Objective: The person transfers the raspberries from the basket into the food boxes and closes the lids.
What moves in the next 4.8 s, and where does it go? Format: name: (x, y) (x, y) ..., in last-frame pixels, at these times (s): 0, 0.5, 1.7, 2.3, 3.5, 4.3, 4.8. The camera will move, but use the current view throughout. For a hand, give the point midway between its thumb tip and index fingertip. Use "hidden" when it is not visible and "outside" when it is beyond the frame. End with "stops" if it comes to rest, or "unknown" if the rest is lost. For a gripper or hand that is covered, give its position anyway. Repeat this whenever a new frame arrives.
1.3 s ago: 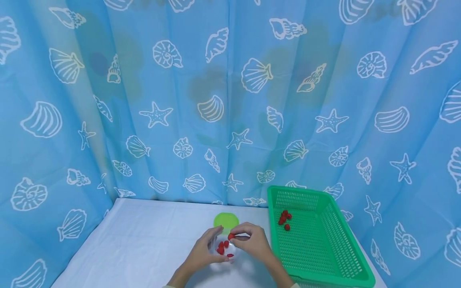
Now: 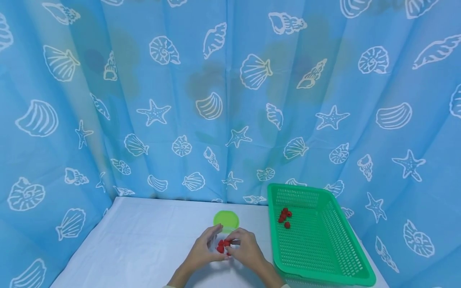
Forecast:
red raspberry: (228, 243) (234, 250) stops
red raspberry: (290, 214) (290, 214) (290, 214) (290, 212) (277, 184) (234, 207) (224, 231)
right hand: (229, 240) (233, 225) (289, 202) (290, 209) (278, 183) (236, 205) (226, 226)

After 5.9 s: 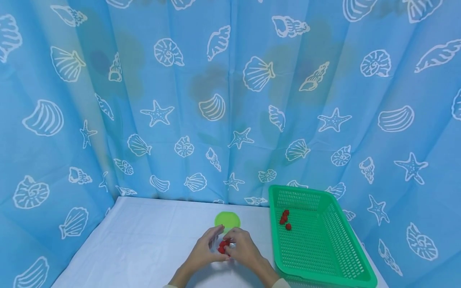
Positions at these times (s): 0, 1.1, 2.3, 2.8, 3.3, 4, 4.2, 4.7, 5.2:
red raspberry: (285, 218) (285, 218) (285, 218) (284, 218) (285, 218) (283, 205) (280, 201) (260, 198) (251, 202)
right hand: (227, 239) (284, 195) (287, 214) (287, 214) (286, 213) (282, 203) (279, 198) (260, 197) (250, 201)

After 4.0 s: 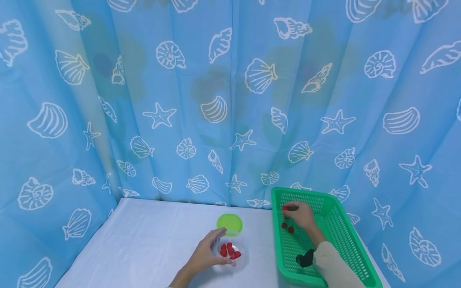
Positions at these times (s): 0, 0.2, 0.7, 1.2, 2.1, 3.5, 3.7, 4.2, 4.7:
red raspberry: (285, 208) (282, 203) (262, 201) (253, 204) (232, 241) (228, 254) stops
right hand: (284, 206) (281, 200) (262, 200) (252, 204) (232, 236) (268, 189) (280, 190) (289, 216) (290, 225)

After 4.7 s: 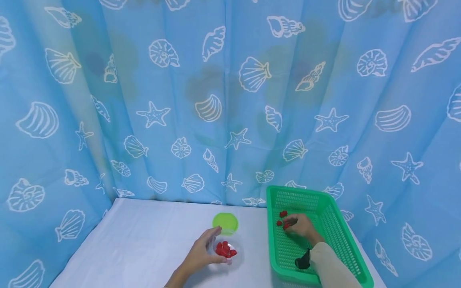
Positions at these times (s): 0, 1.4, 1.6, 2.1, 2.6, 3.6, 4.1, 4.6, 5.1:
red raspberry: (286, 226) (264, 192) (253, 192) (227, 216) (224, 235) (219, 244) stops
right hand: (285, 223) (266, 190) (255, 191) (230, 213) (226, 230) (227, 233) (264, 185) (280, 199) (280, 219)

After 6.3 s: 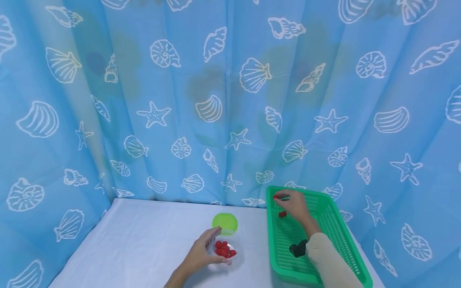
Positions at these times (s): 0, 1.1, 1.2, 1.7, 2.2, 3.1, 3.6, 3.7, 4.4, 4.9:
red raspberry: (276, 198) (227, 223) (225, 228) (224, 240) (223, 244) stops
right hand: (276, 196) (230, 219) (228, 223) (226, 236) (226, 240) (244, 203) (279, 193) (284, 200) (286, 210) (285, 209)

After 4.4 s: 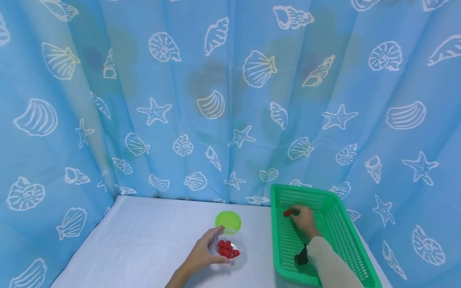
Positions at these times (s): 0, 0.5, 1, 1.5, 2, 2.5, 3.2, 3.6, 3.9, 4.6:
red raspberry: (290, 212) (290, 211) (293, 201) (286, 189) (260, 196) (236, 223) (229, 241) (228, 243) (228, 244) (231, 249)
right hand: (291, 208) (290, 208) (291, 198) (284, 187) (260, 194) (236, 218) (229, 237) (229, 239) (229, 239) (257, 197)

